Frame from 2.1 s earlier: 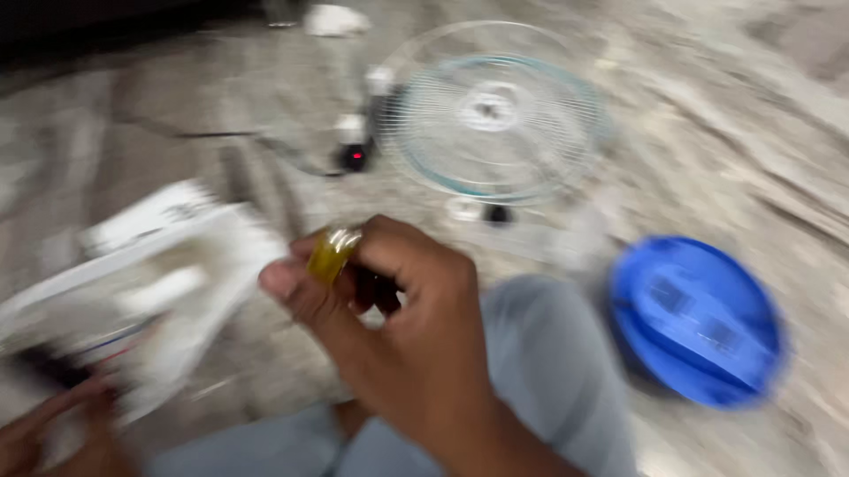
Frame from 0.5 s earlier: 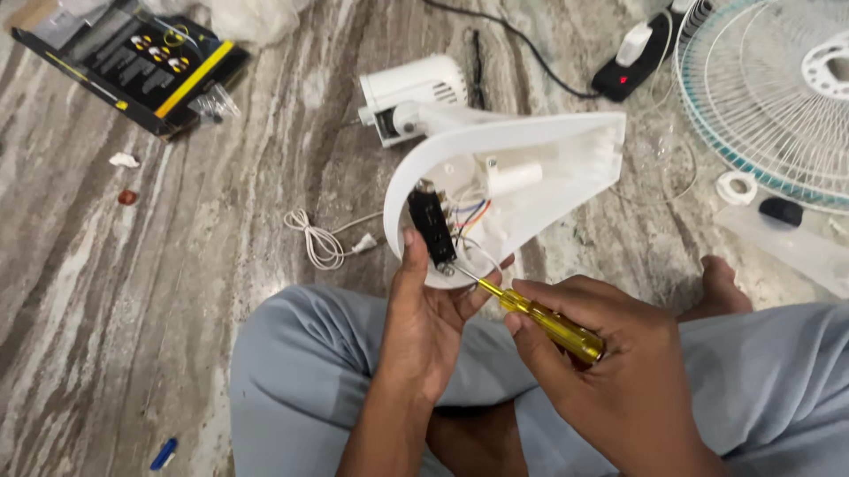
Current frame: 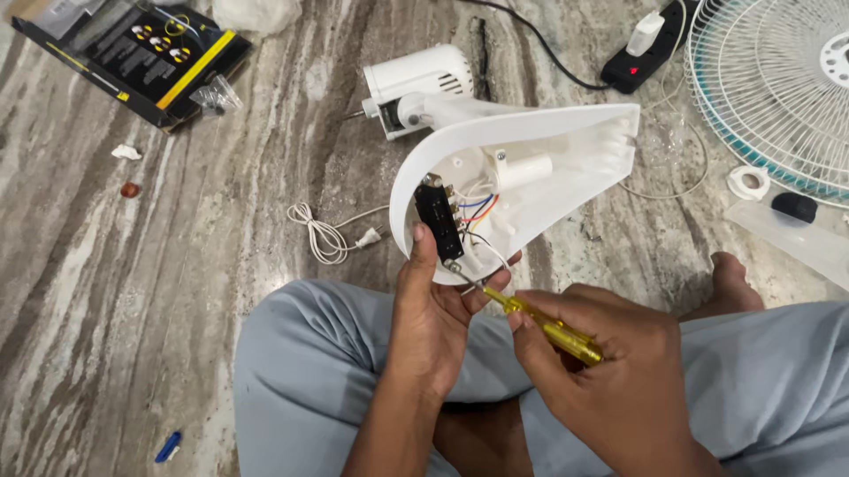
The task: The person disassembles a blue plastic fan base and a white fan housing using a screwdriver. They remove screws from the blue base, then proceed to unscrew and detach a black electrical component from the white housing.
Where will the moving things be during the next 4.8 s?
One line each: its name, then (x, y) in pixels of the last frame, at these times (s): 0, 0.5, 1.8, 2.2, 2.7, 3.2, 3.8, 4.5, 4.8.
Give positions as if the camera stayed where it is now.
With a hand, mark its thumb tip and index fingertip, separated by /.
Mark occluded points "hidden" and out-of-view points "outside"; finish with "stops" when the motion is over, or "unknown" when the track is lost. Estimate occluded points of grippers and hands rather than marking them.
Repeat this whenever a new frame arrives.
yellow-handled screwdriver: (533, 317) (531, 323) (509, 326) (506, 326) (502, 324) (491, 303) (521, 335) (524, 328) (512, 322)
right hand: (521, 324)/(519, 296) (519, 328)/(519, 302) (499, 332)/(513, 313) (494, 342)/(513, 313) (497, 345)/(517, 314) (510, 346)/(507, 305) (517, 333)/(531, 293) (514, 332)/(508, 305) (508, 341)/(518, 306)

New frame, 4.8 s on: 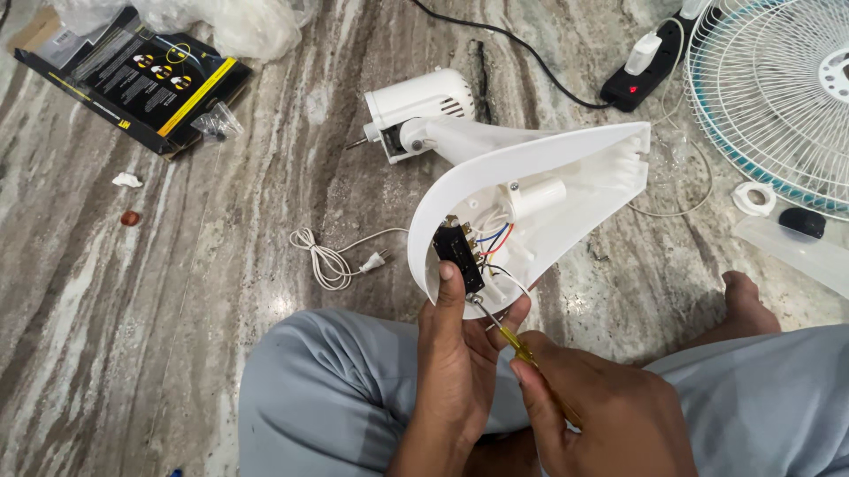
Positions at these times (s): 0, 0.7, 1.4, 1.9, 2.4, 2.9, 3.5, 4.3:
yellow-handled screwdriver: (524, 354) (521, 366) (542, 357) (543, 359) (526, 357) (524, 367) (556, 364) (548, 359)
right hand: (519, 375)/(530, 338) (504, 386)/(526, 334) (550, 373)/(542, 337) (539, 374)/(532, 345) (531, 382)/(525, 338) (504, 401)/(526, 341) (553, 378)/(551, 331) (544, 376)/(541, 333)

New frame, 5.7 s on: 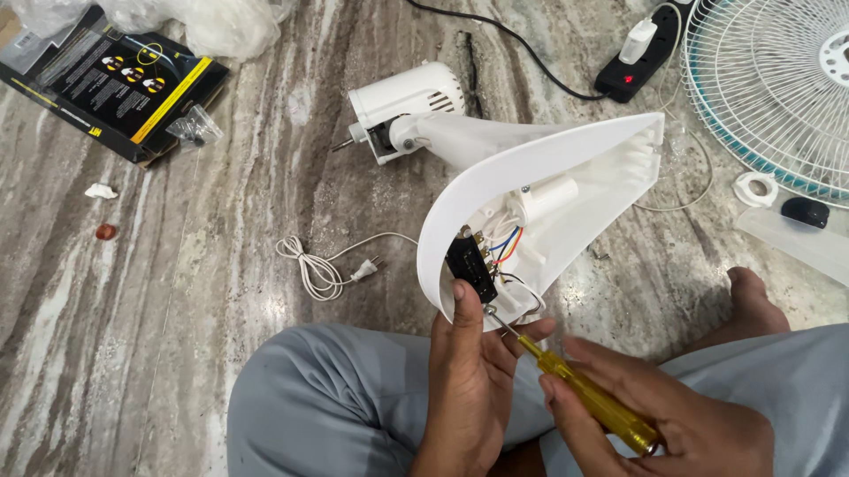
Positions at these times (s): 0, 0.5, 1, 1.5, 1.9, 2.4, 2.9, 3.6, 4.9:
yellow-handled screwdriver: (568, 376) (573, 365) (523, 342) (532, 382) (518, 346) (541, 355) (569, 371) (587, 360) (539, 353)
left hand: (454, 285)/(497, 260) (455, 285)/(501, 262) (453, 284)/(496, 256) (451, 287)/(493, 259) (451, 286)/(490, 257) (457, 293)/(496, 274) (521, 319)/(502, 278) (522, 313)/(510, 274) (459, 292)/(505, 260)
right hand: (565, 363)/(584, 318) (557, 374)/(558, 342) (582, 384)/(552, 354) (516, 408)/(534, 356) (537, 395)/(536, 354) (576, 410)/(537, 353) (550, 375)/(569, 326) (571, 359)/(569, 330) (546, 383)/(554, 349)

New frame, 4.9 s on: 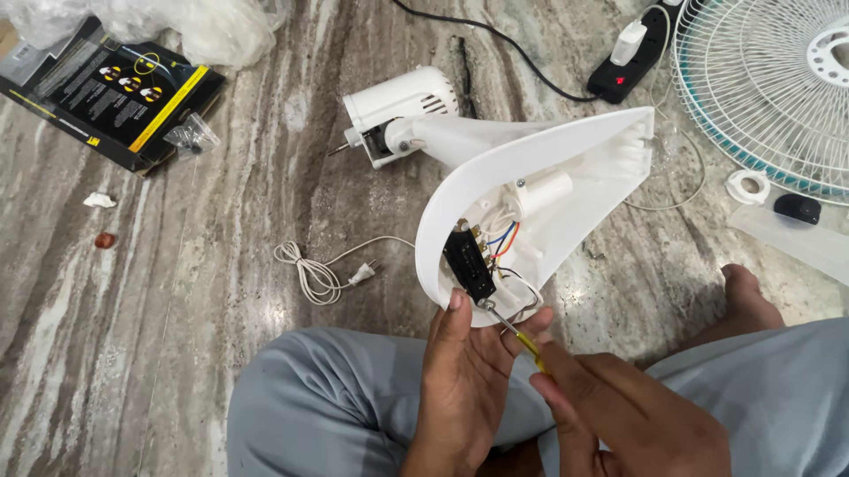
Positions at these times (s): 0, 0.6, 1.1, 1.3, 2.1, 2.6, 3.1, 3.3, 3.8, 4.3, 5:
yellow-handled screwdriver: (533, 351) (545, 365) (567, 381) (574, 376) (532, 356) (562, 372) (540, 366) (523, 340) (560, 376) (549, 363) (555, 371)
left hand: (453, 292)/(498, 260) (516, 328)/(490, 280) (519, 328)/(503, 282) (522, 328)/(504, 284) (520, 334)/(502, 287) (527, 335)/(505, 282) (517, 336)/(500, 284) (524, 336)/(504, 285) (517, 330)/(503, 278) (512, 328)/(499, 274) (518, 326)/(510, 276)
right hand: (541, 380)/(548, 347) (566, 376)/(563, 339) (540, 366)/(550, 336) (549, 370)/(547, 348) (547, 397)/(547, 360) (546, 381)/(554, 348) (545, 390)/(549, 352) (547, 386)/(539, 370) (539, 383)/(548, 367) (549, 388)/(560, 350) (555, 378)/(565, 362)

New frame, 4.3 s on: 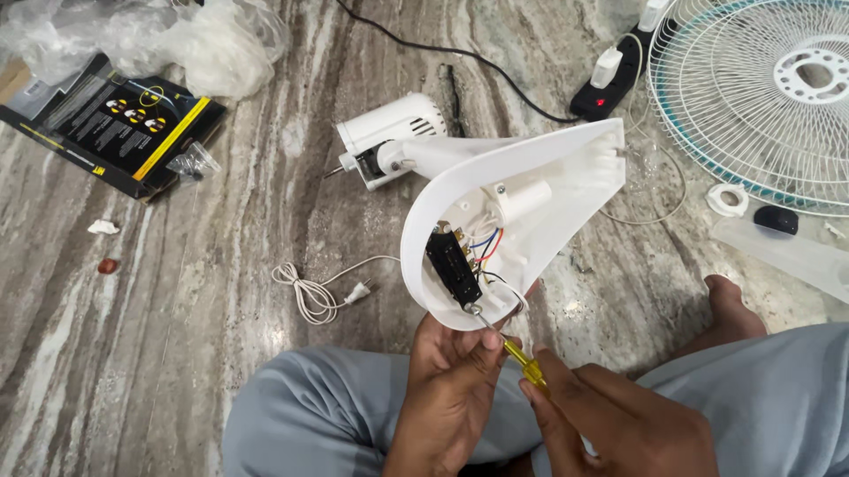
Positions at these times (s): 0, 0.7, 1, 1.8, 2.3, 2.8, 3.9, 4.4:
yellow-handled screwdriver: (532, 371) (536, 377) (543, 393) (523, 353) (534, 368) (534, 364) (504, 382) (524, 383)
left hand: (496, 339)/(483, 288) (501, 336)/(494, 290) (489, 334)/(481, 296) (445, 341)/(482, 285) (441, 341)/(481, 287) (471, 319)/(448, 281) (462, 322)/(442, 281) (464, 324)/(446, 283)
right hand: (532, 395)/(542, 358) (537, 384)/(544, 368) (535, 397)/(546, 370) (534, 382)/(543, 369) (519, 393)/(541, 368) (530, 377)/(551, 364) (505, 420)/(505, 427) (510, 392)/(550, 395)

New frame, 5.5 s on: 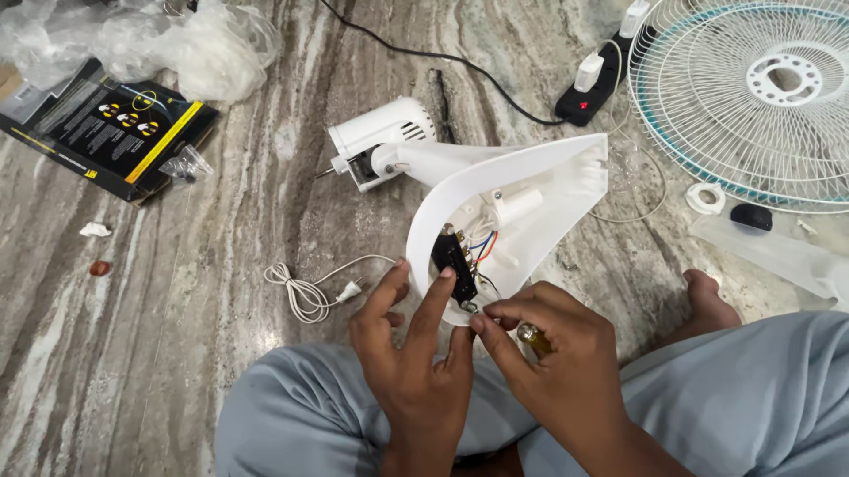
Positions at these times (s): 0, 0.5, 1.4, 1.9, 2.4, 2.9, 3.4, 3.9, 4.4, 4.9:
yellow-handled screwdriver: (532, 338) (520, 335) (630, 230) (618, 219) (593, 228) (573, 235) (584, 223) (601, 219) (618, 215) (636, 211)
right hand: (483, 325)/(488, 312) (477, 322)/(478, 311) (600, 243)/(595, 237) (601, 239)/(593, 230) (592, 271)/(612, 257) (558, 265)/(582, 245) (575, 233)/(593, 232) (611, 248)/(640, 242) (601, 248)/(634, 240) (610, 229)/(638, 234)

